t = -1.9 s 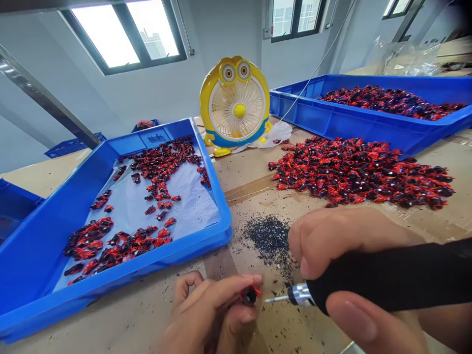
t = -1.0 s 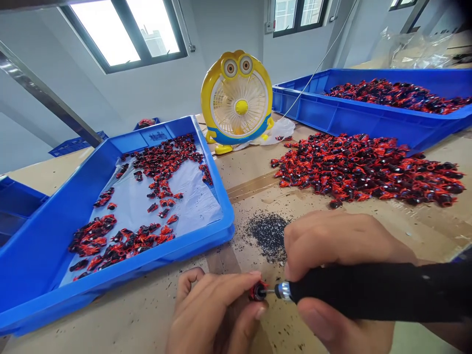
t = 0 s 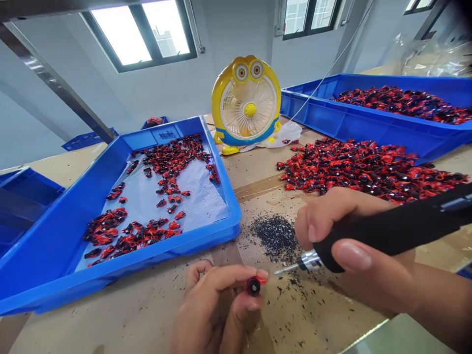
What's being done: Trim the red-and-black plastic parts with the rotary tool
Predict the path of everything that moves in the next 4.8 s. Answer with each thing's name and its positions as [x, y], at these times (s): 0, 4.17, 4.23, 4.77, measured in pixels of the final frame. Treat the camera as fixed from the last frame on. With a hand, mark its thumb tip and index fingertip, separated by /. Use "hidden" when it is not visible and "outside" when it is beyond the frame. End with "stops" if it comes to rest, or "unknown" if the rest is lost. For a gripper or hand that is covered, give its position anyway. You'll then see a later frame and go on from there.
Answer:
black rotary tool: [380, 236] [370, 254] [369, 253] [344, 265]
red-and-black plastic part: [254, 285] hidden [264, 284] [268, 291]
right hand: [338, 246]/[320, 244] [315, 345]/[309, 259] [312, 343]/[307, 260] [287, 325]/[292, 255]

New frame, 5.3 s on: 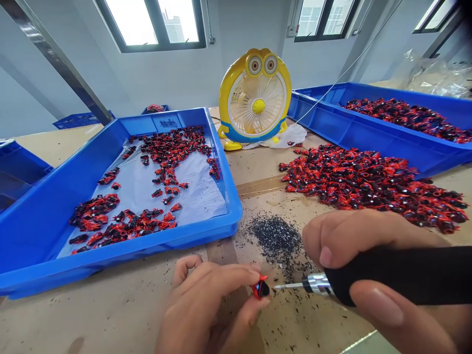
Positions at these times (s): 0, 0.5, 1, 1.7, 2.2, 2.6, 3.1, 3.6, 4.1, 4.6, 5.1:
black rotary tool: [391, 276] [382, 273] [388, 277] [383, 278] [445, 183] [335, 216] [383, 229] [345, 240] [384, 247] [337, 239] [359, 270]
red-and-black plastic part: [260, 288] [257, 285] [258, 284] [256, 288] [268, 221] hidden hidden hidden hidden hidden hidden
red-and-black plastic part: hidden hidden hidden hidden hidden hidden hidden hidden [222, 239] [229, 259] [238, 274]
left hand: [247, 283]/[256, 281] [246, 285]/[252, 278] [249, 288]/[255, 278] [249, 289]/[253, 279] [264, 233]/[267, 216] [327, 145]/[320, 140] [181, 150]/[175, 145] [179, 177]/[176, 172] [222, 247]/[228, 238] [237, 264]/[240, 249] [245, 288]/[242, 271]
right hand: [322, 326]/[330, 262] [333, 285]/[326, 273] [327, 281]/[324, 272] [314, 277]/[324, 272] [372, 190]/[334, 181] [317, 228]/[304, 223] [323, 233]/[310, 238] [292, 242]/[298, 253] [345, 243]/[315, 237] [314, 267]/[297, 232] [378, 301]/[326, 247]

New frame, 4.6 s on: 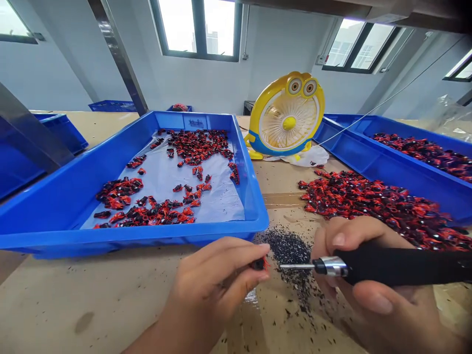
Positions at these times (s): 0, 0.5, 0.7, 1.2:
black rotary tool: [391, 266] [424, 303] [419, 312] [406, 315]
red-and-black plastic part: [260, 264] [265, 281] [269, 288] [269, 289]
left hand: [270, 270]/[270, 257] [272, 297]/[268, 279] [275, 295]/[272, 273] [281, 314]/[273, 292]
right hand: [367, 290]/[335, 252] [455, 339]/[375, 273] [403, 349]/[374, 295] [374, 332]/[343, 293]

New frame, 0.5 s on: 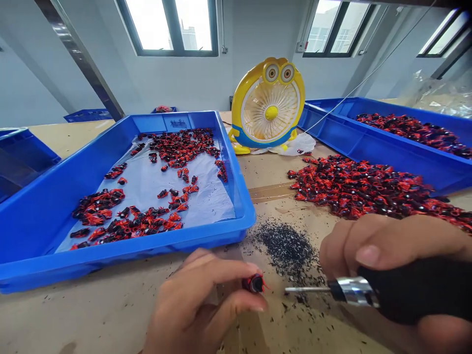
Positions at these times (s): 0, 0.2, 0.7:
black rotary tool: [413, 291] [408, 305] [395, 309]
red-and-black plastic part: [254, 283] [258, 290] [258, 292]
left hand: [262, 300]/[257, 280] [264, 297]/[260, 274] [271, 318]/[262, 294]

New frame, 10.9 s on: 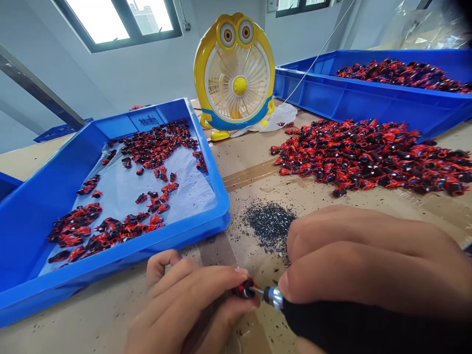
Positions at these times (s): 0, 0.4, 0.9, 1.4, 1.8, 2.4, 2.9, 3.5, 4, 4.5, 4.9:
black rotary tool: [358, 323] [358, 323] hidden [376, 309] hidden [391, 300] hidden [394, 282] hidden hidden hidden
red-and-black plastic part: [244, 288] [245, 288] [235, 280] [234, 282] [237, 281] [232, 276] [230, 275] [234, 272] [238, 275] [233, 276] [240, 284]
left hand: [245, 288]/[243, 283] [242, 289]/[240, 285] [229, 284]/[236, 278] [233, 275]/[236, 266] [242, 290]/[240, 273] [238, 285]/[232, 264] [235, 288]/[230, 265] [232, 277]/[236, 259] [234, 280]/[234, 262] [237, 282]/[230, 263] [241, 298]/[238, 273]
right hand: [293, 347]/[303, 316] [286, 314]/[297, 308] unknown

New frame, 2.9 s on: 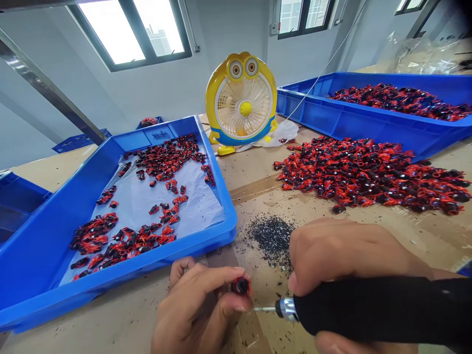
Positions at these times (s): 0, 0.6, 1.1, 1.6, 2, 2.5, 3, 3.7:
black rotary tool: [369, 308] [370, 293] [368, 292] [360, 296] [366, 301] [360, 304] stops
red-and-black plastic part: [240, 285] [243, 282] [247, 285] [242, 286] [249, 293] [250, 297] [247, 290] [251, 294]
left hand: [245, 297]/[240, 276] [241, 287]/[244, 271] [243, 289]/[243, 274] [246, 291]/[239, 274] [250, 305]/[247, 283] [256, 304]/[244, 289] [259, 300]/[240, 285] [258, 299]/[244, 292]
right hand: [290, 327]/[301, 301] outside/[307, 295] unknown

